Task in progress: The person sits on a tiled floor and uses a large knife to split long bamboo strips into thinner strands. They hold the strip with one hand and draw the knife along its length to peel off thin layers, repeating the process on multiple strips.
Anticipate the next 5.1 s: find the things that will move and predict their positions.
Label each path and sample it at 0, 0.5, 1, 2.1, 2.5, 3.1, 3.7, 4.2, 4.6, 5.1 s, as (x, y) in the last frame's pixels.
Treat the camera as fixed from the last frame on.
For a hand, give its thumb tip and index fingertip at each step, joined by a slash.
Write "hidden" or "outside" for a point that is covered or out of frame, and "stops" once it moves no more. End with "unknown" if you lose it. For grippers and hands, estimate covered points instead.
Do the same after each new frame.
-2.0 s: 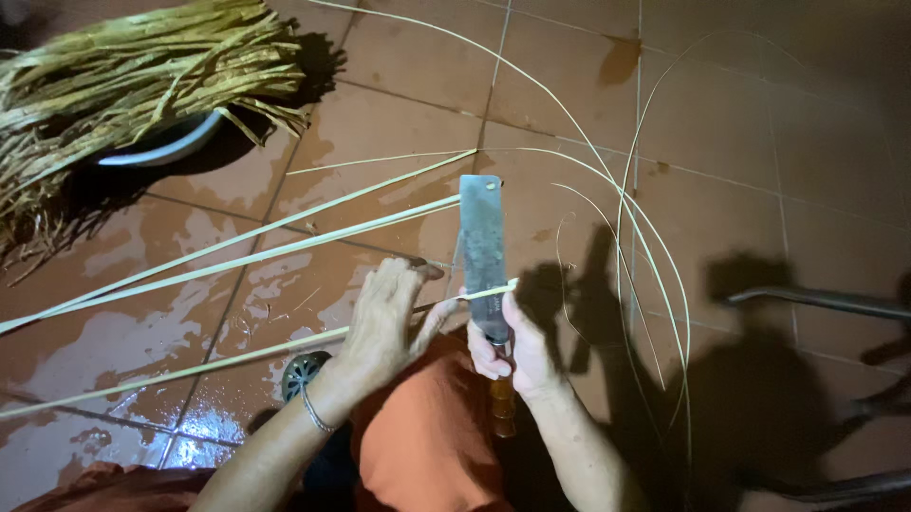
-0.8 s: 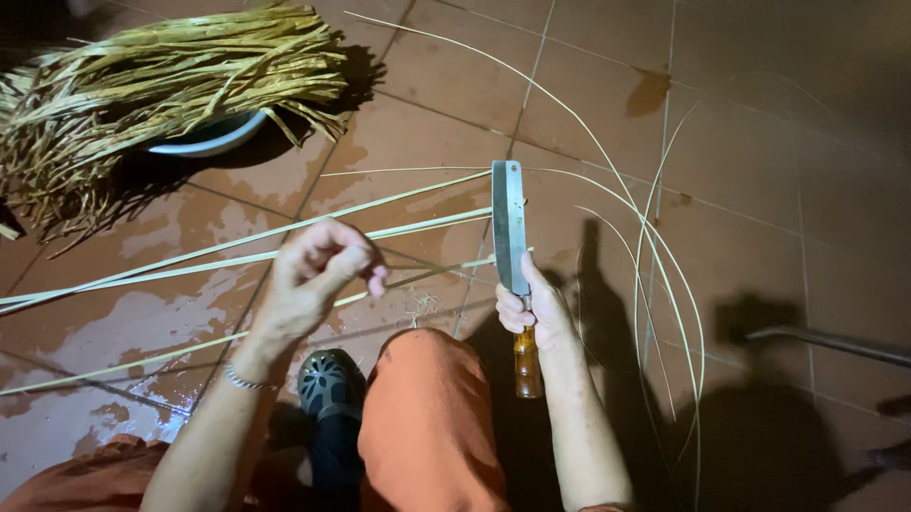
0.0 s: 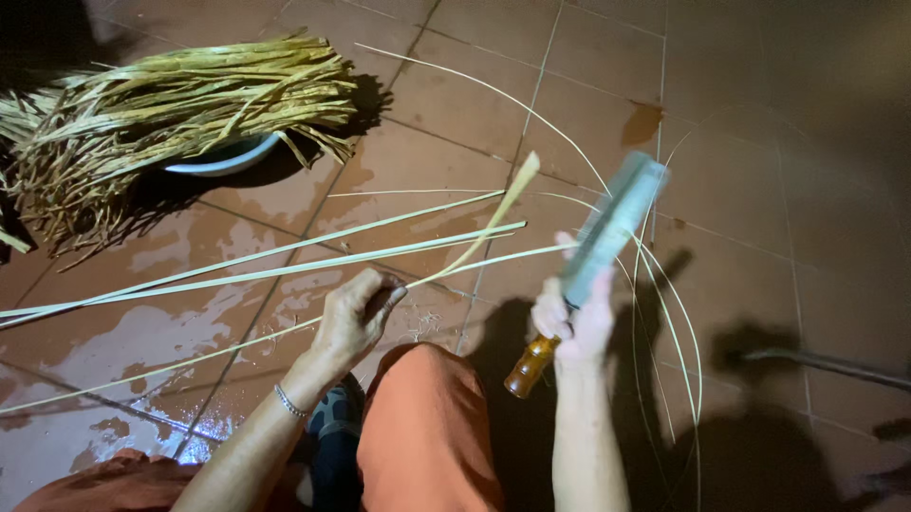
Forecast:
large knife with wooden handle: (587, 273) (547, 290) (510, 298) (493, 283) (514, 280) (567, 291) (466, 297) (454, 309) (462, 278) (492, 267)
long bamboo strip: (313, 321) (352, 311) (359, 326) (324, 331) (333, 320) (348, 291) (375, 302) (344, 316) (321, 320) (323, 303)
left hand: (402, 293)/(395, 288) (443, 287)/(439, 287) (459, 300)/(456, 301) (509, 273)/(506, 272) (400, 245)/(409, 253) (4, 158)/(41, 182) (413, 136)/(436, 140) (486, 277)/(475, 235) (423, 239)/(418, 246) (189, 230)/(204, 235)
right hand: (617, 272)/(564, 245) (541, 299)/(522, 293) (508, 303)/(490, 292) (488, 295)/(482, 293) (507, 282)/(500, 275) (557, 287)/(553, 287) (463, 295)/(460, 298) (444, 299)/(444, 301) (459, 284)/(453, 269) (482, 264)/(479, 258)

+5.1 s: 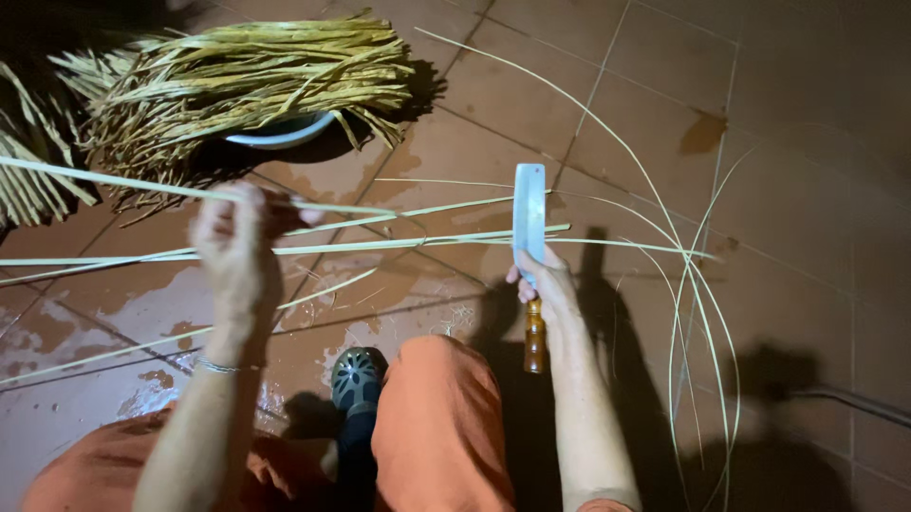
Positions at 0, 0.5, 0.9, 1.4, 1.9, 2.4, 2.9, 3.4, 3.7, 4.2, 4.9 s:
large knife with wooden handle: (530, 256) (577, 251) (473, 289) (476, 261) (474, 270) (467, 283) (460, 298) (451, 314) (475, 275) (515, 247) (533, 237)
long bamboo strip: (363, 276) (357, 277) (423, 273) (485, 235) (419, 275) (694, 482) (594, 430) (342, 402) (369, 369) (366, 334) (344, 297)
left hand: (247, 191)/(261, 198) (167, 164)/(188, 171) (457, 146)/(468, 154) (467, 208)/(460, 171) (410, 277)/(407, 277) (321, 391)/(318, 384) (270, 436)/(261, 429) (309, 404)/(289, 410) (342, 380)/(325, 376) (261, 356)/(253, 361) (330, 303)/(315, 310)
right hand: (519, 252)/(517, 246) (568, 247)/(561, 240) (466, 279)/(462, 279) (472, 258)/(470, 257) (472, 282)/(453, 264) (471, 424)/(445, 401) (471, 445)/(450, 432) (457, 358)/(441, 354) (472, 305)/(461, 299) (506, 262)/(500, 255) (522, 241)/(512, 225)

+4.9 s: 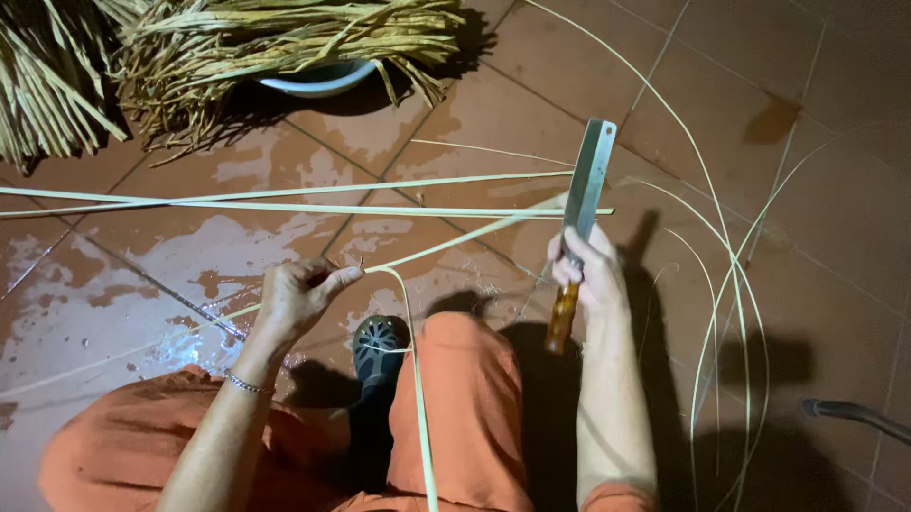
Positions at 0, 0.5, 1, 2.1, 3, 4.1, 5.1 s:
large knife with wooden handle: (579, 228) (453, 251) (450, 249) (470, 237) (444, 232) (345, 282) (349, 275)
long bamboo strip: (373, 269) (431, 262) (434, 262) (378, 271) (452, 227) (347, 279) (335, 265)
left hand: (357, 274)/(341, 278) (416, 266)/(394, 273) (415, 270)/(399, 276) (352, 276)/(337, 278) (401, 246)/(393, 264) (302, 282)/(305, 290) (303, 281)/(292, 296)
right hand: (567, 231)/(558, 212) (458, 262)/(441, 265) (448, 264)/(440, 266) (462, 235)/(459, 241) (442, 245)/(433, 245) (368, 279)/(305, 277) (371, 255)/(318, 267)

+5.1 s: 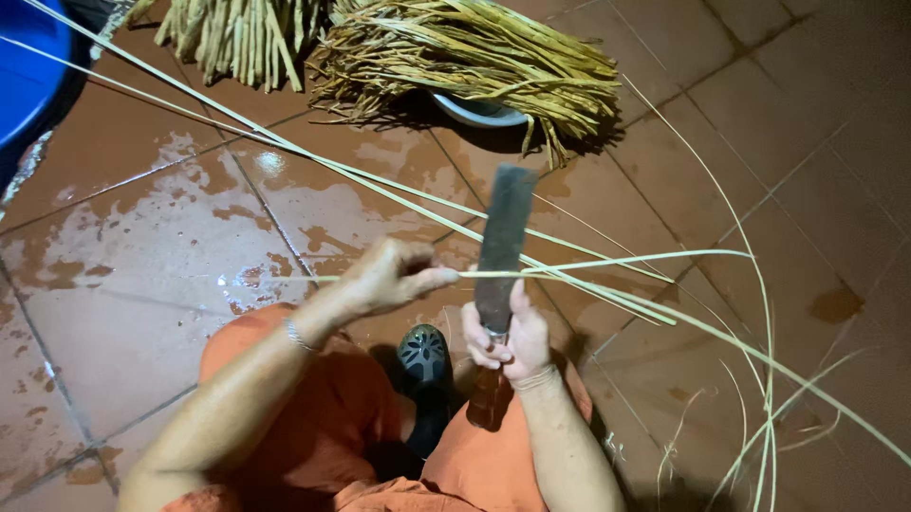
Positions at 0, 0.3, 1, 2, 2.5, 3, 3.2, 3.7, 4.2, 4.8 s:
large knife with wooden handle: (497, 289) (498, 290) (519, 286) (472, 294) (501, 295) (513, 292) (494, 297) (467, 297) (494, 296) (516, 292)
long bamboo strip: (484, 274) (476, 276) (485, 262) (494, 277) (483, 274) (482, 270) (489, 278) (494, 276) (495, 275) (502, 269)
left hand: (451, 277)/(430, 284) (444, 280)/(424, 287) (431, 266)/(421, 276) (450, 280)/(429, 290) (431, 279)/(418, 286) (423, 274)/(412, 280) (432, 279)/(418, 284) (441, 281)/(426, 294) (432, 280)/(420, 288) (424, 270)/(403, 275)
right hand: (525, 280)/(471, 270) (523, 278)/(450, 278) (547, 273)/(491, 255) (496, 282)/(444, 285) (529, 281)/(460, 270) (542, 278)/(484, 261) (521, 288)/(461, 270) (492, 284)/(439, 273) (519, 284)/(452, 274) (548, 277)/(488, 257)

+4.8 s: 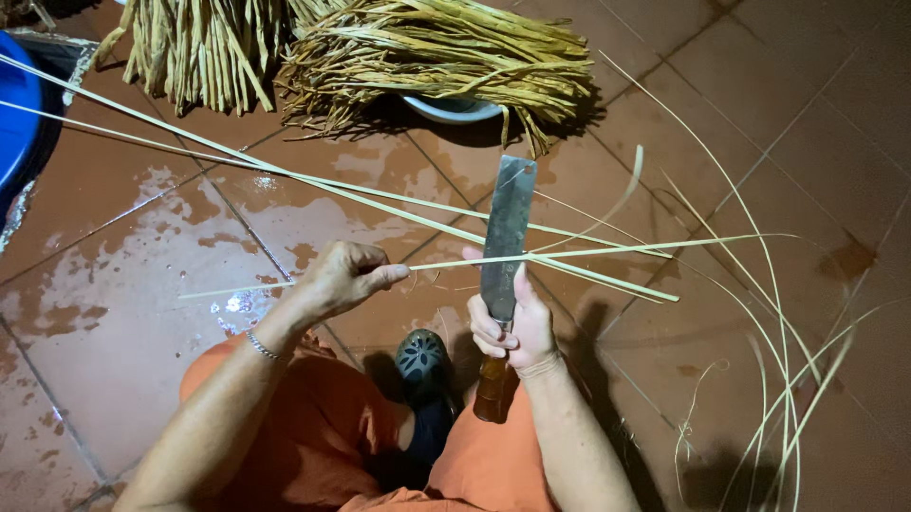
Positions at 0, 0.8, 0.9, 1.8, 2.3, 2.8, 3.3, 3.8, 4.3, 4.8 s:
large knife with wooden handle: (500, 282) (488, 282) (488, 282) (459, 287) (448, 282) (411, 341) (458, 279) (502, 278) (414, 324) (426, 320)
long bamboo strip: (484, 260) (500, 255) (500, 252) (514, 240) (522, 222) (539, 143) (322, 224) (375, 216) (389, 305) (365, 328)
thin bamboo strand: hidden hidden hidden hidden hidden (596, 149) (592, 198) (509, 218) stops
left hand: (407, 271)/(388, 279) (404, 271)/(396, 281) (409, 270)/(401, 280) (495, 242)/(506, 220) (516, 229)/(518, 224) (547, 142)/(557, 142) (299, 229)/(304, 224) (362, 229)/(369, 221) (371, 315)/(376, 310) (290, 370)/(298, 369)
right hand: (530, 262)/(468, 250) (514, 263)/(457, 253) (517, 261)/(455, 252) (468, 254)/(450, 310) (460, 254)/(449, 316) (388, 322)/(374, 324) (463, 279)/(451, 283) (505, 266)/(494, 228) (417, 321)/(405, 298) (428, 312)/(426, 298)

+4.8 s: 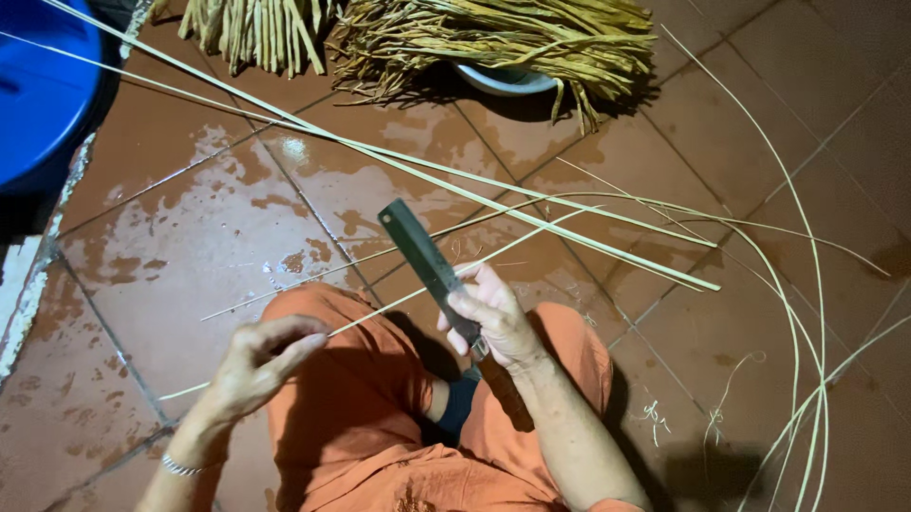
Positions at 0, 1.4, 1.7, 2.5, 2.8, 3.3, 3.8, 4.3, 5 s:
large knife with wooden handle: (453, 303) (454, 299) (455, 311) (495, 295) (505, 292) (519, 285) (466, 309) (485, 302) (500, 295)
long bamboo strip: (391, 306) (412, 292) (424, 301) (368, 328) (364, 326) (369, 308) (421, 302) (398, 316) (369, 328)
left hand: (317, 342)/(324, 341) (336, 322)/(337, 289) (422, 306)/(416, 298) (334, 349)/(332, 347) (291, 358)/(293, 356) (221, 356)/(227, 351) (428, 310)/(423, 298) (391, 325)/(389, 326) (301, 368)/(299, 363)
right hand: (456, 295)/(454, 281) (456, 298)/(458, 281) (458, 305)/(459, 289) (501, 288)/(500, 271) (511, 286)/(511, 267) (526, 279)/(528, 265) (470, 302)/(474, 289) (490, 297)/(492, 279) (506, 287)/(508, 273)

